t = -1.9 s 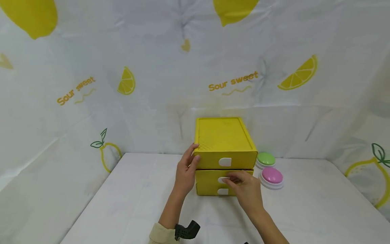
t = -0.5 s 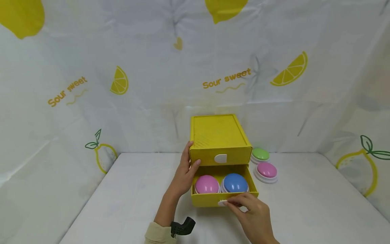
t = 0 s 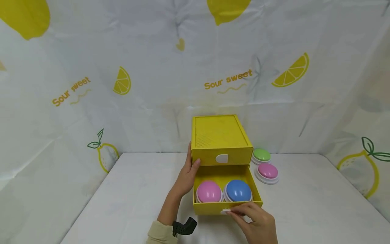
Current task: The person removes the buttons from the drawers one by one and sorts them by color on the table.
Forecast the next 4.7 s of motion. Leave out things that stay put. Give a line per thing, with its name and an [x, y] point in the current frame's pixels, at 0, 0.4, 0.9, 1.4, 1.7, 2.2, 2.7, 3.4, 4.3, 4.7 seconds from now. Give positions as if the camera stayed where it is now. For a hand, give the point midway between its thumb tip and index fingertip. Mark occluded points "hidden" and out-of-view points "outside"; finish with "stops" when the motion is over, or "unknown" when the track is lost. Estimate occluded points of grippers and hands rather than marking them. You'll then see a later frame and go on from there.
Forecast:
blue button with white base: [238, 192] [238, 192] [238, 192] [238, 192] [237, 193] [237, 193] [237, 193] [239, 192] [271, 174] [278, 178]
right hand: [234, 214] [236, 215] [245, 185] [237, 183] [236, 188] [237, 191] [238, 192] [238, 191] [279, 166] [285, 168]

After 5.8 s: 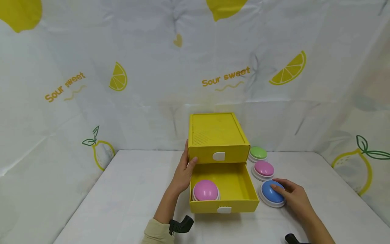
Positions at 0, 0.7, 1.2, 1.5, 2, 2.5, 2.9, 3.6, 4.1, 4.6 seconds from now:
right hand: [278, 182] [279, 184] [278, 191] [277, 188] [276, 188] [272, 174] [241, 174] [210, 180] [207, 186] [206, 189]

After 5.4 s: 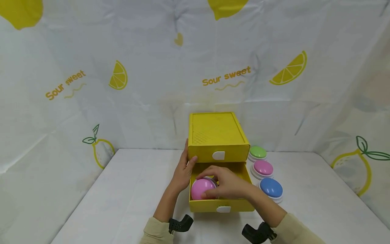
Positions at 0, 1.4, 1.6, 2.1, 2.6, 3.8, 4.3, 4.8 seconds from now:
pink button with white base: [204, 189] [274, 159] [283, 158] [291, 169] [292, 176] [292, 174] stops
right hand: [204, 189] [283, 154] [292, 153] [302, 163] [302, 170] [301, 175] [300, 170] [306, 175]

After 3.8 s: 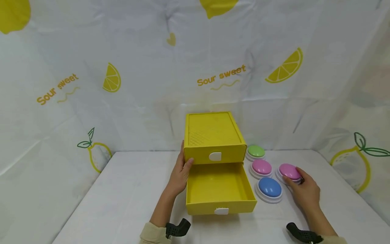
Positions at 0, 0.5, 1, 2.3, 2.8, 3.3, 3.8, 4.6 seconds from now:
yellow drawer with white handle: [220, 191] [220, 191] [220, 191] [220, 191] [220, 191] [218, 188] [217, 184] [214, 177]
right hand: [299, 173] [298, 169] [305, 174] [225, 202] [223, 207] [221, 200] [221, 191] [219, 176]

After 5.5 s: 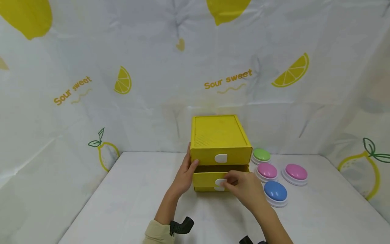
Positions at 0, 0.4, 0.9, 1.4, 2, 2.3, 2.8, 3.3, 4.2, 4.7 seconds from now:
yellow drawer with white handle: [218, 189] [218, 189] [218, 189] [219, 185] [218, 186] [219, 189] [220, 193] [221, 197] stops
right hand: [228, 183] [227, 176] [229, 175] [225, 187] [227, 187] [227, 192] [228, 200] [229, 207] [231, 211] [231, 211]

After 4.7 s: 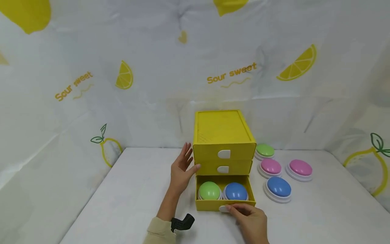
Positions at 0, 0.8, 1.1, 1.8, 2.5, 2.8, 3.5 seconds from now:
left hand: [198, 154] [205, 150] stops
right hand: [234, 207] [232, 206] [232, 207] [236, 217] [240, 197] [235, 195] [233, 198]

